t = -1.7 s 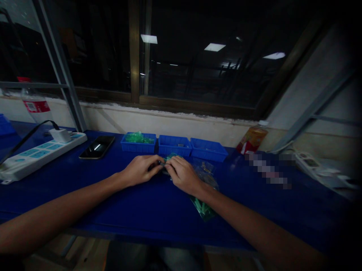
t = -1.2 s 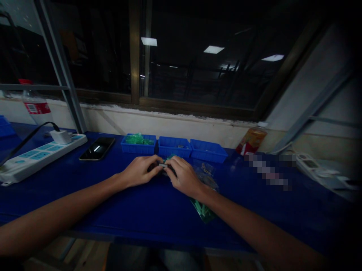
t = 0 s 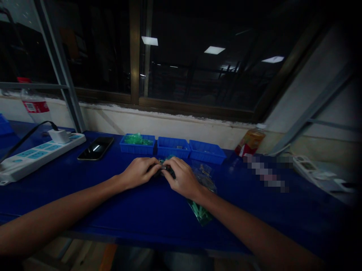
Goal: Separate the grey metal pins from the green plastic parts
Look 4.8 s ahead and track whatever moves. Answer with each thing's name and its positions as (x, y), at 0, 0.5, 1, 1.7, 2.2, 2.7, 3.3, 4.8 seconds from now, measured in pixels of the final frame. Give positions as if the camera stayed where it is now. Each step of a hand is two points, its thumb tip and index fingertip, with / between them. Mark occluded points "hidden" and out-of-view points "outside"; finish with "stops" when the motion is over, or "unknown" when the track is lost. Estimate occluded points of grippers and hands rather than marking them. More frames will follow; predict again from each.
grey metal pin: (163, 167) (162, 165) (164, 166) (178, 148) hidden hidden hidden hidden
left hand: (160, 166)/(159, 169) (160, 168)/(162, 165) (161, 170)/(163, 162) (161, 176)/(157, 168) (156, 170)/(155, 171) (158, 165)/(156, 170) (160, 169)/(163, 165) (160, 169)/(163, 162)
right hand: (164, 171)/(164, 168) (165, 168)/(165, 168) (167, 167)/(166, 170) (180, 150)/(180, 150) (183, 149)/(185, 147) (163, 173)/(162, 167) (166, 167)/(167, 171) (165, 168)/(165, 166)

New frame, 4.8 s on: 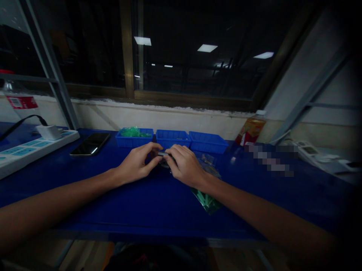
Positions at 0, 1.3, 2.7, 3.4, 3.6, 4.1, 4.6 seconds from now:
left hand: (160, 158)/(162, 151) (160, 156)/(160, 158) (160, 157)/(162, 152) (161, 158)/(163, 151) (160, 157)/(162, 154) (159, 155)/(160, 156) (160, 155)/(159, 159)

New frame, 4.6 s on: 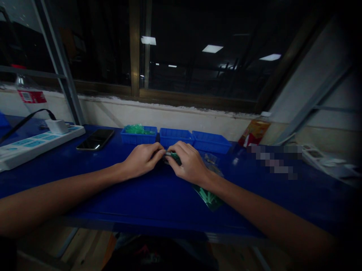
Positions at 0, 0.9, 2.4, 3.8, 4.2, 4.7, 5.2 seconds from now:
right hand: (169, 156)/(169, 154) (167, 157)/(168, 149) (183, 137)/(185, 136) (168, 156)/(168, 153) stops

